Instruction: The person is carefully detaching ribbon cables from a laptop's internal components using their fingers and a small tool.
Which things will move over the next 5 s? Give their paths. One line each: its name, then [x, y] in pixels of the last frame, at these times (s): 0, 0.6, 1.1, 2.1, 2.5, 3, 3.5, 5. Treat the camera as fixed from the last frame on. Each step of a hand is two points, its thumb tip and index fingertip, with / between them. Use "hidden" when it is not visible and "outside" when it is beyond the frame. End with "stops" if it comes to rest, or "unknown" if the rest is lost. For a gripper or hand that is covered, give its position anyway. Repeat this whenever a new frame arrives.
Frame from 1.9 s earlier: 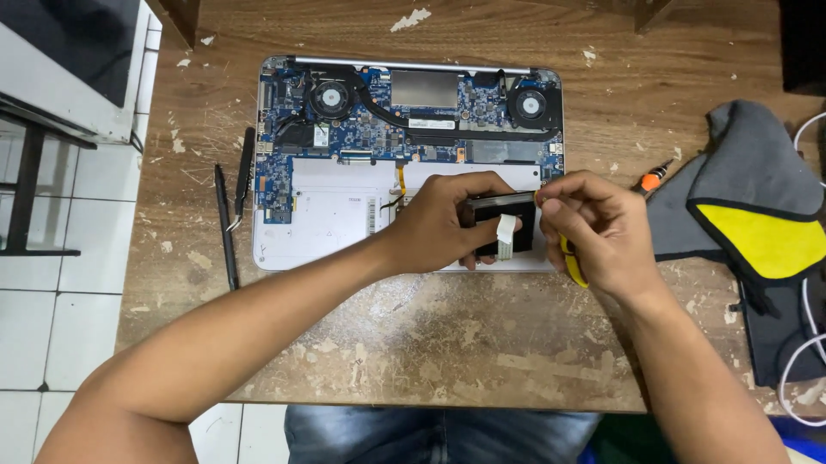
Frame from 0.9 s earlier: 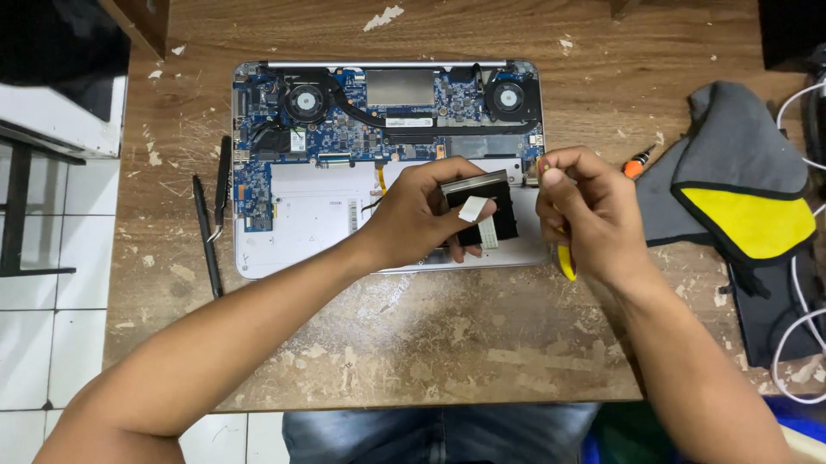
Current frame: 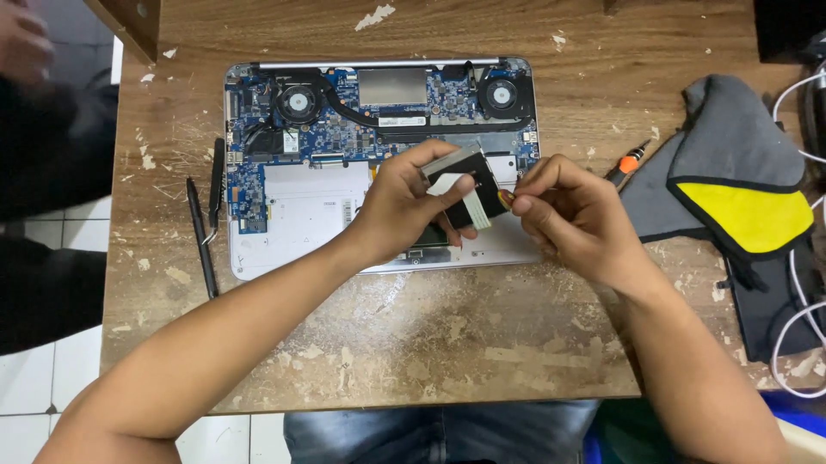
black metal-framed module with white ribbon cable: [465, 188] [471, 200] [470, 202] [457, 172] [467, 192] [467, 195] [465, 192] [474, 213]
left hand: [470, 183]/[478, 166] [480, 196]/[488, 185] [480, 196]/[488, 184] [456, 162]/[468, 150] [475, 186]/[482, 173] [478, 193]/[483, 180] [474, 187]/[479, 177] [485, 218]/[493, 195]

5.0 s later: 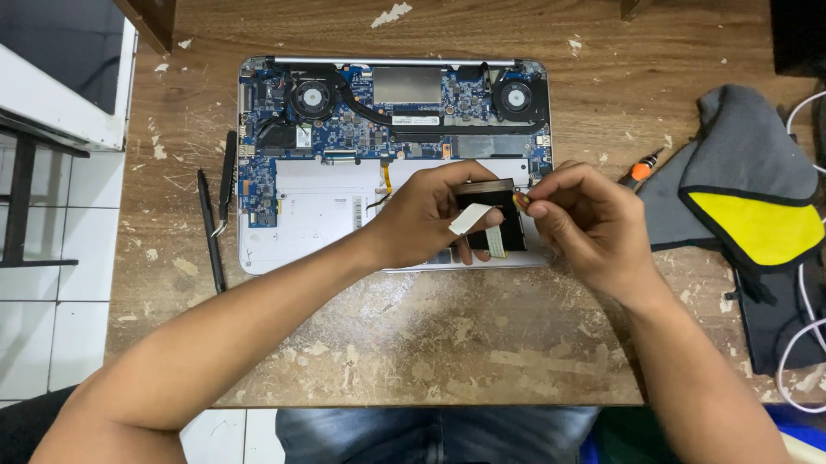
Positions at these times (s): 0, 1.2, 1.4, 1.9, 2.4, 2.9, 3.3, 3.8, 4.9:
small yellow-handled blade tool: [529, 208] [530, 190] [548, 178] [543, 180] [549, 238] [548, 237] [555, 230] [543, 235] [550, 226]
left hand: [500, 221]/[508, 198] [483, 217]/[501, 203] [484, 221]/[505, 207] [483, 220]/[504, 210] [503, 217]/[510, 191] [500, 215]/[512, 191] [504, 220]/[515, 199] [501, 224]/[513, 202] [507, 229]/[519, 208]
right hand: [531, 203]/[528, 197] [527, 190]/[532, 182] [551, 178]/[555, 169] [550, 180]/[551, 170] [530, 202]/[525, 188] [534, 197]/[527, 192] [543, 190]/[540, 179] [534, 198]/[529, 186] [539, 192]/[545, 167]

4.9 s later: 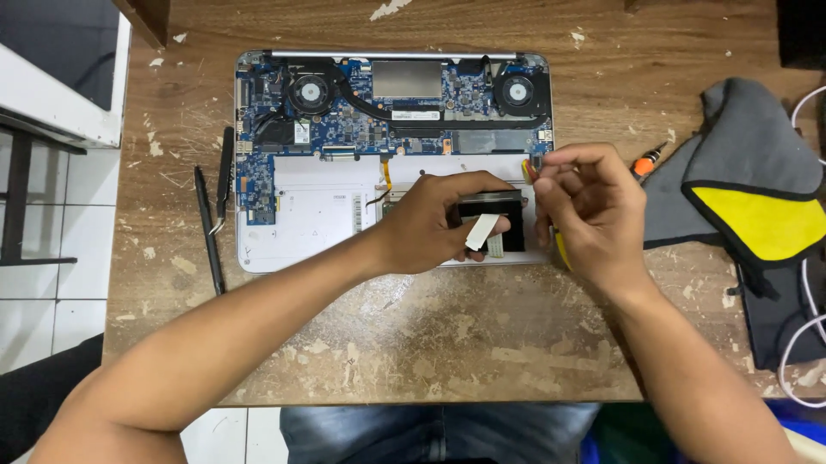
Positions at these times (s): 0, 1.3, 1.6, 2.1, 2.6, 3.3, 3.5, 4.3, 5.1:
black metal-framed module with white ribbon cable: [493, 222] [490, 219] [494, 211] [481, 213] [479, 216] [484, 233] [485, 225] [476, 202] [476, 200]
small yellow-handled blade tool: [552, 222] [534, 182] [541, 180] [548, 201] [525, 205] [527, 201] [541, 194] [539, 216] [543, 209]
left hand: [508, 226]/[521, 204] [508, 222]/[521, 199] [497, 221]/[501, 170] [500, 217]/[511, 181] [496, 229]/[496, 218] [502, 244]/[508, 229] [510, 239]/[513, 219] [498, 217]/[502, 202] [498, 215]/[506, 195]
right hand: [541, 187]/[547, 162] [541, 183]/[552, 162] [550, 186]/[548, 170] [550, 199]/[545, 183] [529, 203]/[518, 194] [524, 202]/[520, 184] [539, 197]/[539, 173] [515, 208]/[513, 197] [517, 199]/[520, 190]

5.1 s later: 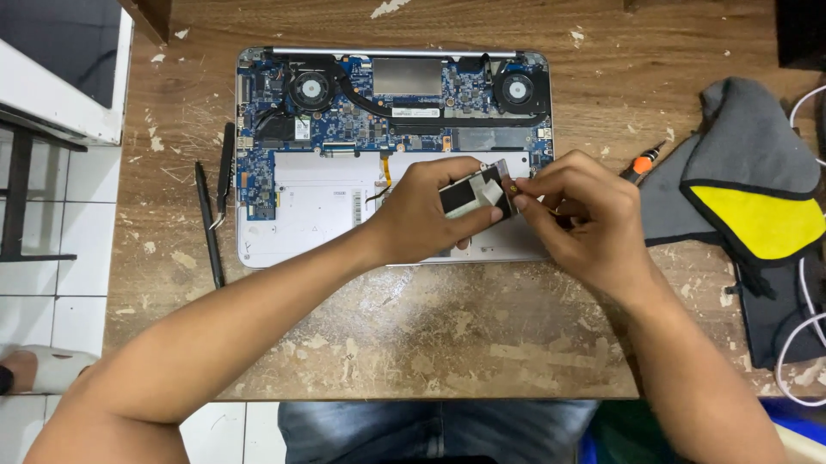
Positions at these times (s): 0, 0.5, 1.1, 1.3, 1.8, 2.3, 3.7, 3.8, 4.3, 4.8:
black metal-framed module with white ribbon cable: [476, 197] [472, 194] [484, 206] [479, 216] [468, 171] [480, 213] [486, 223] [489, 228] [482, 204] [469, 172]
small yellow-handled blade tool: [543, 206] [544, 206] [567, 201] [539, 208] [542, 208] [546, 207] [556, 201] [572, 197] [553, 207] [564, 203]
left hand: [498, 212]/[506, 192] [497, 203]/[501, 186] [503, 223]/[510, 206] [502, 220]/[512, 202] [491, 189]/[494, 172] [497, 225]/[504, 207] [501, 218]/[507, 201] [501, 222]/[506, 206] [503, 220]/[506, 205] [490, 189]/[491, 177]
right hand: [517, 196]/[520, 187] [516, 197]/[518, 194] [539, 180]/[549, 178] [510, 192]/[520, 195] [514, 193]/[519, 198] [514, 192]/[521, 196] [524, 181]/[529, 194] [540, 174]/[546, 177] [519, 188]/[526, 197] [534, 184]/[542, 186]

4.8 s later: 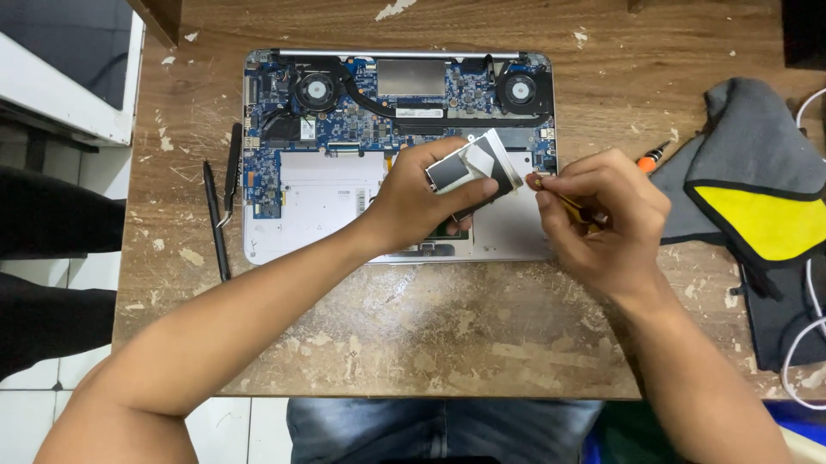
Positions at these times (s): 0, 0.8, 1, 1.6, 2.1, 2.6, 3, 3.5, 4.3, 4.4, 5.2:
black metal-framed module with white ribbon cable: [472, 171] [473, 170] [480, 191] [475, 176] [491, 213] [485, 204] [471, 165] [482, 193] [474, 164] [481, 182] [488, 201]
left hand: [493, 189]/[495, 176] [498, 182]/[490, 180] [501, 209]/[505, 193] [494, 191]/[497, 177] [508, 230]/[510, 215] [505, 221]/[507, 207] [492, 183]/[490, 173] [497, 213]/[498, 205] [491, 179]/[484, 175] [501, 197]/[492, 191] [505, 222]/[509, 202]
right hand: [537, 184]/[545, 185] [549, 186]/[557, 189] [529, 188]/[535, 193] [531, 188]/[538, 190] [558, 173]/[561, 177] [529, 187]/[531, 194] [540, 186]/[544, 190] [555, 177]/[565, 181] [565, 188]/[572, 191] [547, 192]/[550, 196] [546, 188]/[553, 193]

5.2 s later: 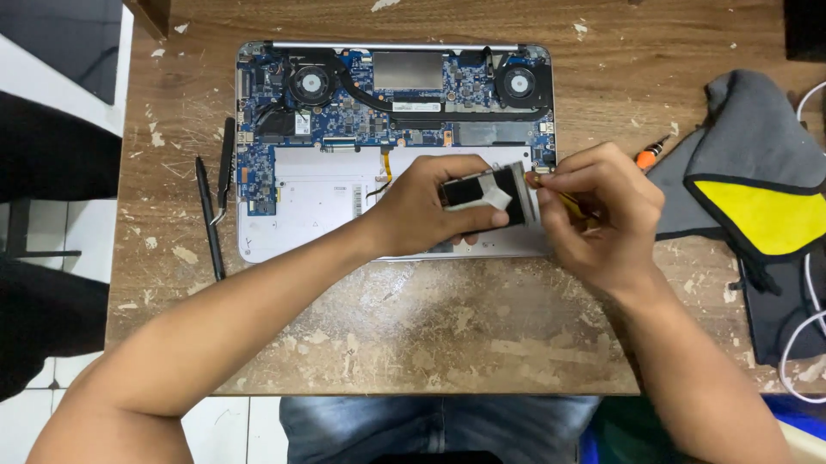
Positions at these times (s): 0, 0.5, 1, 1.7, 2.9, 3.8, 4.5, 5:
black metal-framed module with white ribbon cable: [488, 197] [475, 170] [476, 169] [478, 172] [481, 186] stops
small yellow-handled blade tool: [567, 201] [561, 201] [569, 200] [570, 198] [540, 215] [531, 220] [529, 210] [548, 192]
left hand: [505, 219]/[509, 198] [496, 185]/[493, 178] [497, 183]/[494, 176] [499, 188]/[500, 175] [506, 214]/[507, 183] [508, 202]/[494, 206] [487, 168]/[496, 197] [490, 162]/[497, 201]
right hand: [546, 184]/[554, 188] [542, 185]/[549, 192] [551, 183]/[557, 186] [542, 178]/[552, 181] [512, 203]/[512, 211] [504, 216]/[499, 205] [510, 207]/[498, 196] [523, 183]/[516, 168]

